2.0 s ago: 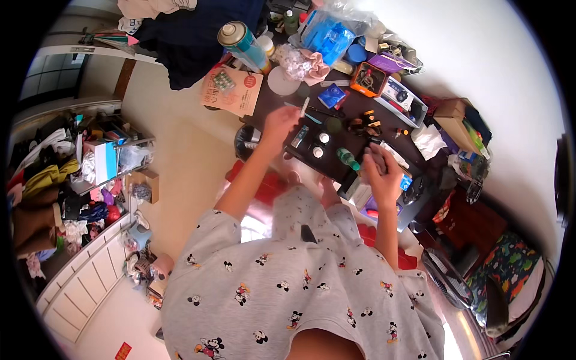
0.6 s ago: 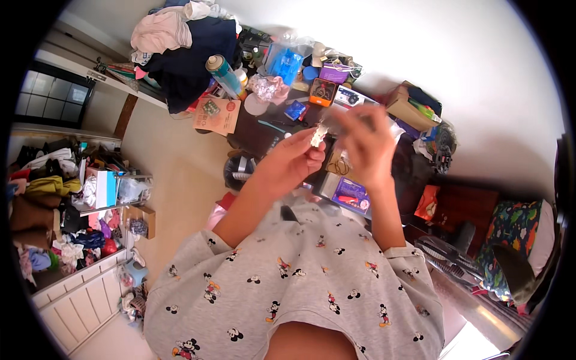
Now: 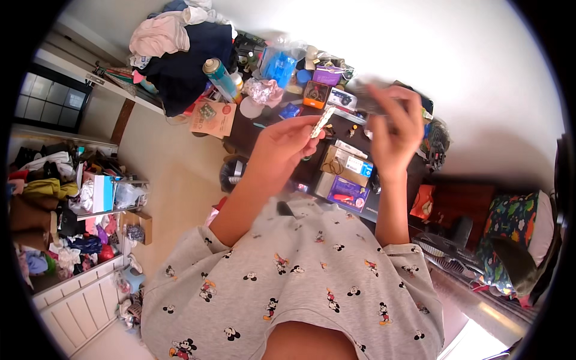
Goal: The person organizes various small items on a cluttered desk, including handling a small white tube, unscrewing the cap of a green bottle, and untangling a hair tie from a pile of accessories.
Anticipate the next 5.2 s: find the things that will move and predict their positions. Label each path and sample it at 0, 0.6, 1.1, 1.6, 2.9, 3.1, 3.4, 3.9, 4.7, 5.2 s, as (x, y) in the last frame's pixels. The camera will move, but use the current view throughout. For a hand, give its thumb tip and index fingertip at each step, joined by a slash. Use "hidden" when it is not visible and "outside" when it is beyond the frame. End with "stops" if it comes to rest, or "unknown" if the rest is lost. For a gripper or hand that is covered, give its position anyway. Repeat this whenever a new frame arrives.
small white hair clip: (322, 122) (321, 130) (334, 161) (362, 164) hidden hidden hidden hidden hidden hidden
mauve wiping cloth: (369, 101) (358, 132) (347, 167) (378, 186) (342, 109) (345, 107) (347, 109) (344, 103) (312, 115) (287, 126)
left hand: (308, 130)/(320, 120) (314, 143)/(317, 122) (327, 166)/(334, 153) (357, 165)/(363, 156) (225, 252)/(224, 253) (226, 245)/(226, 246) (226, 234)/(227, 236) (230, 238)/(229, 233) (228, 186)/(224, 182) (242, 145)/(241, 136)
right hand: (368, 119)/(363, 95) (345, 144)/(341, 117) (353, 167)/(348, 150) (369, 159)/(364, 169) (338, 97)/(343, 101) (340, 98)/(345, 100) (343, 99)/(348, 100) (338, 97)/(341, 95) (270, 123)/(277, 114) (266, 114)/(277, 107)

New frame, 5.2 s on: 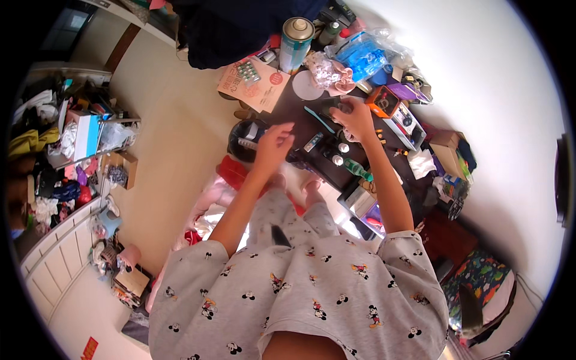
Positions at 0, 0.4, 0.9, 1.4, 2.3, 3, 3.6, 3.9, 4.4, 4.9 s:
mauve wiping cloth: (349, 131) (358, 165) (381, 212) (390, 225) (384, 210) (382, 211) (383, 209) stops
dark green bottle cap: (342, 108) (344, 142) (382, 202) (359, 213) (335, 157) (335, 156) (338, 156) (340, 158) (338, 157) (327, 38)
left hand: (292, 136)/(292, 123) (335, 145)/(343, 119) (373, 220)/(381, 168) (353, 226)/(352, 188) (335, 159)/(338, 143) (336, 158)/(338, 142) (339, 159)/(340, 141) (340, 161)/(340, 140) (337, 158)/(338, 135) (333, 45)/(323, 26)
right hand: (332, 109)/(342, 101) (351, 142)/(346, 133) (394, 180)/(372, 175) (403, 206)/(385, 202) (398, 193)/(391, 198) (395, 192)/(388, 198) (395, 190)/(387, 194) (394, 188)/(387, 192) (395, 181)/(386, 186) (394, 187)/(388, 193)

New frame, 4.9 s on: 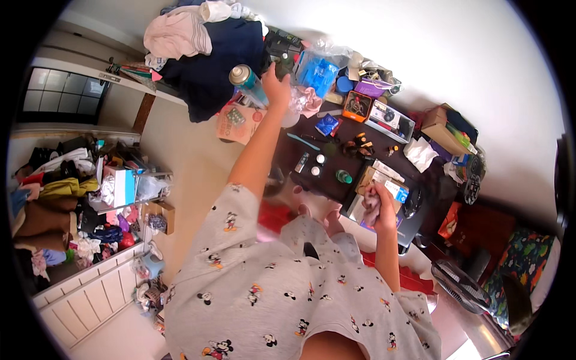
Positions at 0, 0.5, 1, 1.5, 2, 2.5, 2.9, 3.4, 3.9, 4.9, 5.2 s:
mauve wiping cloth: (371, 206) (387, 213) (386, 211) (384, 207) (385, 208) (399, 184) (427, 151) (436, 190) (444, 235) (440, 232) (423, 233)
dark green bottle cap: (283, 69) (282, 55) (281, 56) (283, 56) (280, 52) (297, 41) (388, 114) (414, 160) (419, 191) (441, 192) (423, 197)
frosted bottle with green collar: (285, 58) hidden hidden hidden hidden (330, 61) (381, 186) (375, 218) (361, 230) (362, 233) (368, 251)
left hand: (291, 73)/(276, 61) (287, 61)/(275, 47) (287, 61)/(278, 46) (290, 62)/(278, 46) (288, 56)/(275, 40) (320, 52)/(286, 25) (384, 159)/(390, 80) (393, 197)/(404, 117) (390, 213)/(409, 156) (372, 230)/(394, 190) (378, 247)/(403, 203)
right hand: (379, 183)/(375, 191) (398, 194)/(391, 203) (397, 192)/(391, 199) (395, 189)/(390, 197) (395, 190)/(390, 197) (401, 161)/(394, 151) (417, 120)/(406, 88) (424, 180)/(421, 132) (433, 218)/(437, 173) (456, 201)/(435, 171) (448, 195)/(415, 180)

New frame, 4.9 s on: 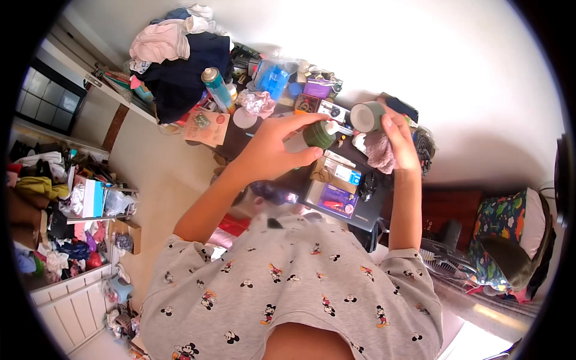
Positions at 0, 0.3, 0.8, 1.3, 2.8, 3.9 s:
mauve wiping cloth: (379, 151) (365, 159) (359, 164) (347, 163) (290, 163) (247, 177)
dark green bottle cap: (367, 116) (355, 127) (349, 130) (330, 138) (288, 137) (239, 176)
frosted bottle with green collar: (304, 140) (310, 145) (302, 149) (290, 152) (235, 135) (239, 136)
left hand: (316, 152)/(326, 117) (322, 158)/(334, 120) (317, 160)/(328, 123) (311, 163)/(318, 124) (240, 140)/(238, 127) (235, 179)/(239, 176)
right hand: (379, 115)/(359, 105) (374, 117)/(346, 118) (362, 130)/(343, 112) (335, 148)/(335, 118) (302, 130)/(281, 141) (235, 180)/(240, 164)

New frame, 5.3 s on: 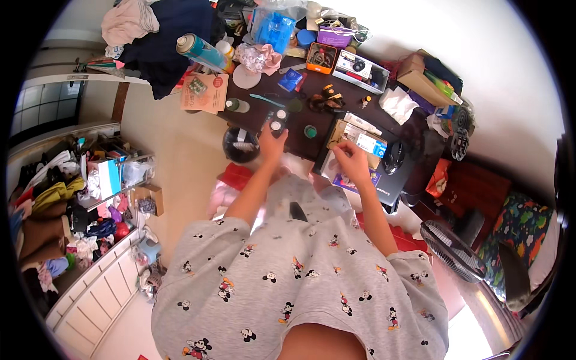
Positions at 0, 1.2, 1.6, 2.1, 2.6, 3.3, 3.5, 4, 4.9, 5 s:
mauve wiping cloth: (347, 153) (354, 140) (367, 149) (365, 145) (324, 100) (359, 101) (352, 131) (395, 167) (383, 183) (376, 178)
small dark blue box: (290, 80) (290, 80) (294, 82) (290, 84) (314, 92) (340, 112) (361, 107) (376, 141) (375, 133) (391, 139)
left hand: (287, 128)/(270, 117) (261, 118)/(261, 105) (292, 83)/(283, 75) (289, 84)/(282, 81) (310, 85)/(322, 72) (325, 83)/(353, 86) (335, 89)/(366, 94) (372, 119)/(383, 96) (352, 115)/(381, 102) (364, 128)/(390, 111)
right hand: (334, 147)/(335, 148) (345, 129)/(345, 131) (377, 130)/(367, 132) (375, 124)/(365, 126) (325, 110)/(330, 89) (363, 114)/(356, 92) (356, 149)/(343, 135) (395, 177)/(398, 162) (382, 191)/(378, 179) (381, 187)/(374, 175)

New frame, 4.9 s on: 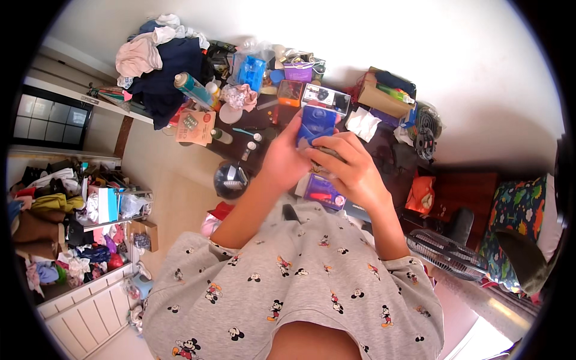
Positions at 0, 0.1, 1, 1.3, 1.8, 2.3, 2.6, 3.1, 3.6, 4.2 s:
mauve wiping cloth: (322, 157) (315, 154) (347, 139) (327, 158) (346, 167) (334, 143) (327, 119) (329, 114) (341, 138) (323, 114)
small dark blue box: (317, 127) (328, 127) (323, 139) (312, 133) (306, 135) (319, 122) (318, 101) (316, 99) (313, 94) (313, 94)
left hand: (296, 115)/(318, 103) (304, 122)/(324, 107) (314, 131)/(318, 111) (304, 131)/(310, 122) (299, 130)/(292, 127) (311, 119)/(307, 116) (304, 118)/(302, 116) (281, 119)/(280, 117) (291, 102)/(287, 93) (272, 96)/(280, 93)
right hand: (327, 169)/(313, 151) (325, 166)/(309, 148) (347, 152)/(342, 133) (327, 174)/(319, 155) (340, 161)/(338, 156) (327, 127)/(326, 132) (326, 105)/(328, 112) (322, 103)/(330, 106) (336, 126)/(339, 131) (320, 114)/(323, 105)

